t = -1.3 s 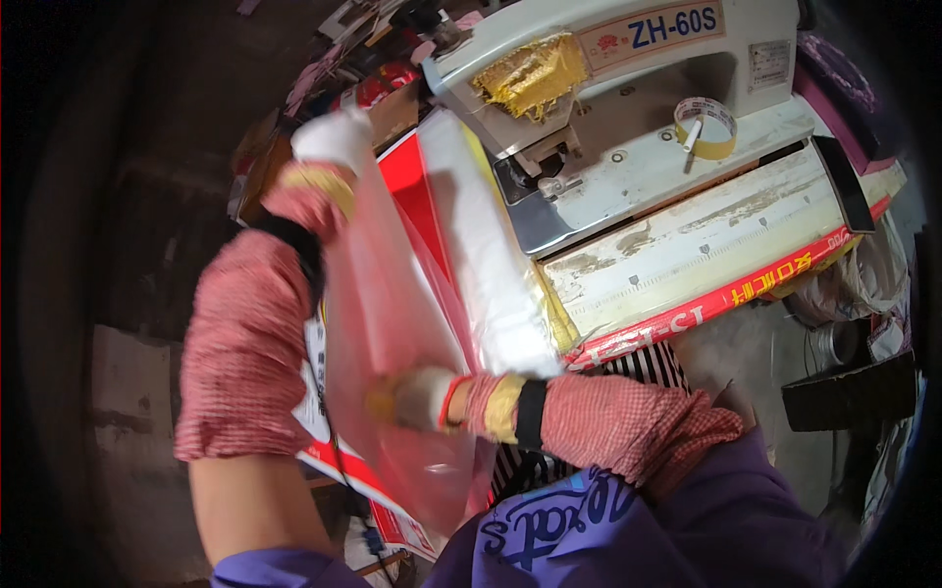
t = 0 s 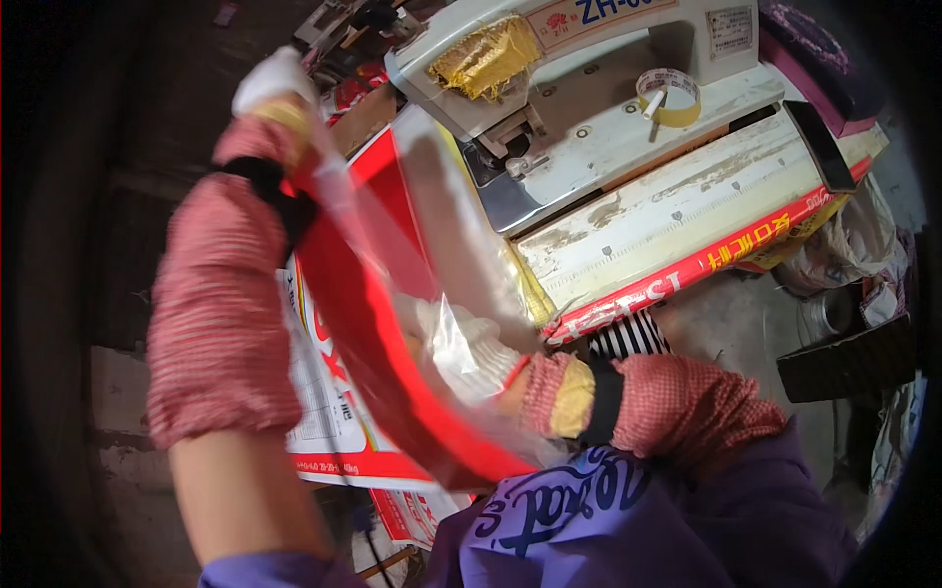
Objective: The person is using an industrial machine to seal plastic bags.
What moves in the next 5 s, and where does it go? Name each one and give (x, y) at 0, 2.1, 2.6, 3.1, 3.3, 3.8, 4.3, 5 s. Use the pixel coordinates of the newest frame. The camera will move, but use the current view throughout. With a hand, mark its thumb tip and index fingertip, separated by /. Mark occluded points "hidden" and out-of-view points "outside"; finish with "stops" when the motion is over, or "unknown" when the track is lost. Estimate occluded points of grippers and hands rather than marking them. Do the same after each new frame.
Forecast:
red and white lined plastic sack: (375, 331) (383, 233) (380, 245) (340, 190) (344, 225) (347, 272) (351, 266) (341, 254)
left hand: (298, 70)/(292, 66) (322, 392)/(292, 363) (473, 476)/(449, 452) (381, 343)/(348, 315) (333, 388)/(341, 350) (502, 466)/(494, 420) (566, 454)/(582, 428) (547, 388)/(545, 380)
right hand: (391, 350)/(387, 330) (483, 217)/(493, 225) (530, 284)/(541, 283) (464, 235)/(472, 227) (466, 240)/(473, 236) (449, 267)/(455, 263) (434, 283)/(437, 284) (498, 233)/(501, 226)

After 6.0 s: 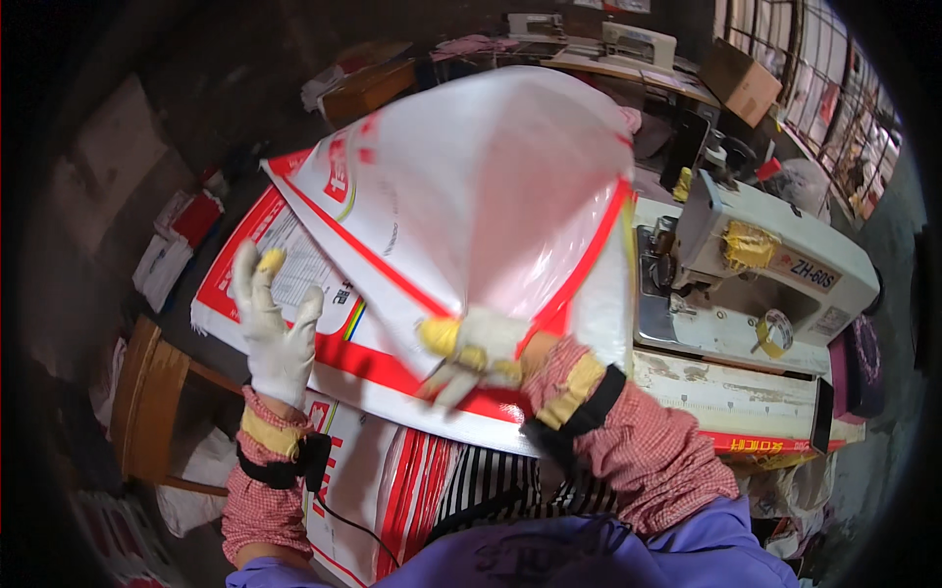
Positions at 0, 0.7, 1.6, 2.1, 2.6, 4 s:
red and white lined plastic sack: (442, 220) (373, 313) (354, 354) (354, 309) (382, 377) (541, 342)
red and white lined plastic sack: (316, 287) (316, 287) (316, 287) (316, 287) (316, 287) (667, 197)
left hand: (307, 286)/(276, 252) (301, 425)/(323, 419) (274, 453)/(290, 446) (308, 485)/(312, 478) (350, 523)/(352, 526) (660, 275)/(657, 267)
right hand: (426, 321)/(418, 355) (631, 240)/(637, 220) (628, 321)/(597, 331) (525, 319)/(520, 294) (463, 324)/(467, 321) (678, 283)/(679, 287)

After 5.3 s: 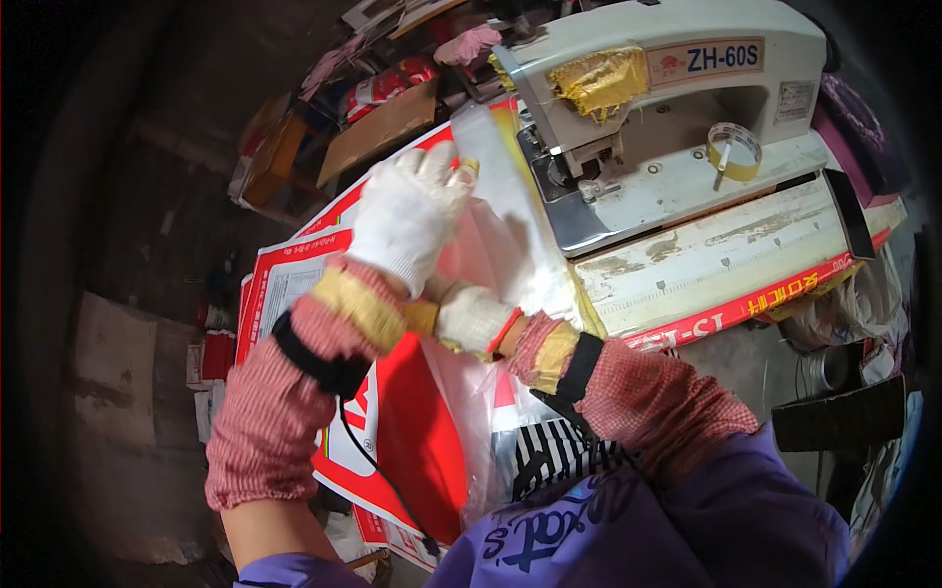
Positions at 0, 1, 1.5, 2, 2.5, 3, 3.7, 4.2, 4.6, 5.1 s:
red and white lined plastic sack: (390, 404) (420, 298) (426, 314) (469, 373) (515, 387) (500, 347) (454, 185) (426, 257) (428, 227) (439, 208)
left hand: (445, 219)/(455, 189) (304, 35)/(288, 51) (337, 37)/(316, 56) (479, 120)/(473, 118) (521, 170)/(532, 168) (484, 114)/(489, 104) (569, 309)/(560, 282) (581, 246)/(573, 232) (446, 425)/(432, 400) (556, 450)/(556, 426)
right hand: (412, 328)/(415, 305) (541, 370)/(538, 343) (549, 337)/(547, 299) (572, 401)/(564, 383) (675, 398)/(671, 371) (629, 350)/(623, 317) (568, 216)/(570, 216) (560, 213)/(566, 229) (560, 226)/(561, 229) (618, 295)/(628, 279)

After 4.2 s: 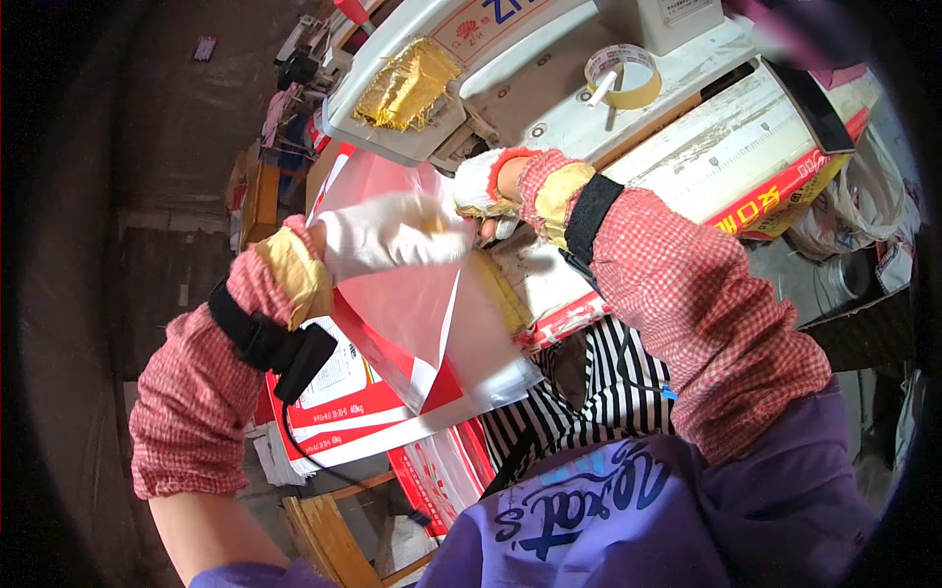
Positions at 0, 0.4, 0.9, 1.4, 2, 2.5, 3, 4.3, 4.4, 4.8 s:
red and white lined plastic sack: (383, 279) (376, 258) (353, 262) (351, 293) (332, 234) (368, 295) (347, 259) (267, 335) (261, 379) (300, 411)
left hand: (445, 246)/(448, 233) (367, 421)/(359, 403) (462, 436)/(469, 413) (418, 416)/(412, 396) (466, 389)/(452, 370) (554, 457)/(551, 439) (347, 342)/(347, 341) (246, 419)/(222, 410) (272, 420)/(238, 419) (368, 466)/(372, 460)
right hand: (463, 212)/(475, 224) (474, 222)/(481, 223) (533, 274)/(542, 256) (480, 246)/(485, 249) (479, 255)/(488, 258) (487, 254)/(493, 244) (501, 248)/(507, 241) (331, 400)/(358, 395) (309, 434)/(347, 434) (364, 207)/(351, 245)

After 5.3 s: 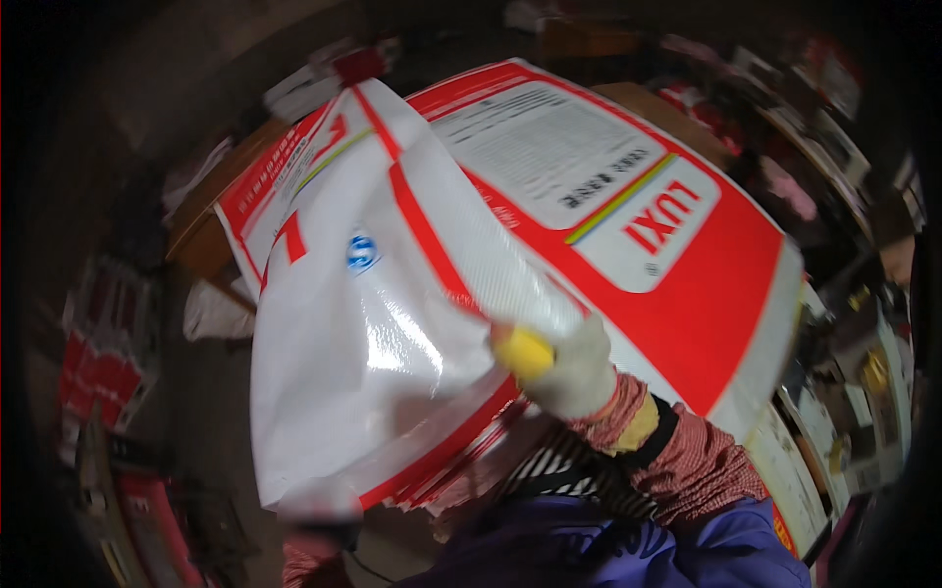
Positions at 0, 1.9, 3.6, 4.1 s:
red and white lined plastic sack: (383, 301) (577, 458) stops
red and white lined plastic sack: (618, 213) (702, 247) (727, 280) (668, 322)
left hand: (319, 442)/(324, 434) (739, 372)/(739, 353) (611, 485)/(616, 484) (803, 300)/(811, 301)
right hand: (527, 294)/(544, 282) (780, 378)/(773, 375) (790, 303)/(780, 293) (722, 313)/(724, 285)

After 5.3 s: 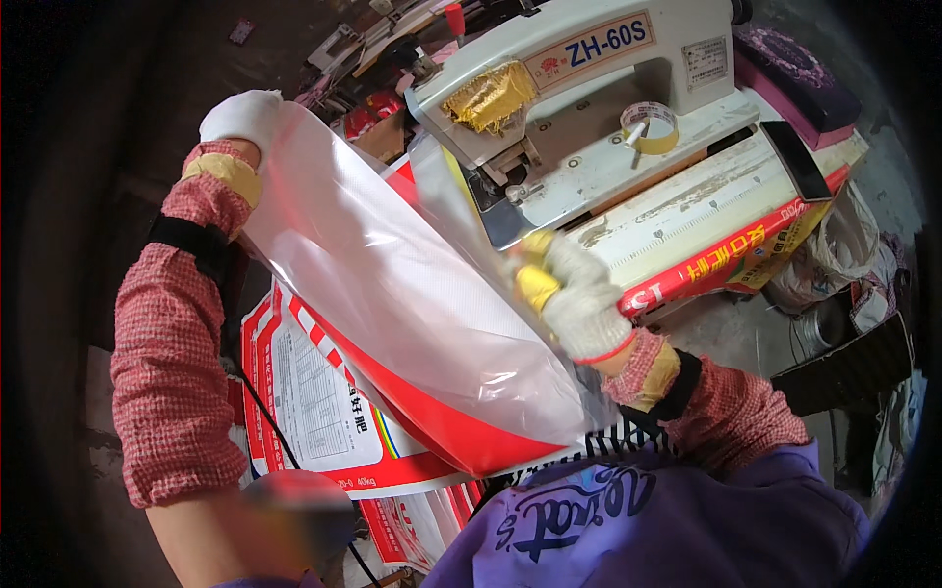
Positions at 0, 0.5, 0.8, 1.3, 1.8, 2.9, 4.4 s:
red and white lined plastic sack: (405, 316) (416, 327) (411, 337) (471, 354) (473, 352) (458, 282) (393, 203)
left hand: (274, 104)/(268, 105) (311, 106)/(301, 113) (300, 91)/(282, 114) (457, 189)/(458, 186) (477, 186)/(480, 183) (487, 168)/(480, 165) (377, 374)/(379, 401)
right hand: (508, 298)/(498, 273) (498, 324)/(501, 287) (461, 337)/(472, 316) (619, 371)/(608, 360) (615, 384)/(613, 368) (522, 225)/(527, 233) (505, 254)/(513, 250)

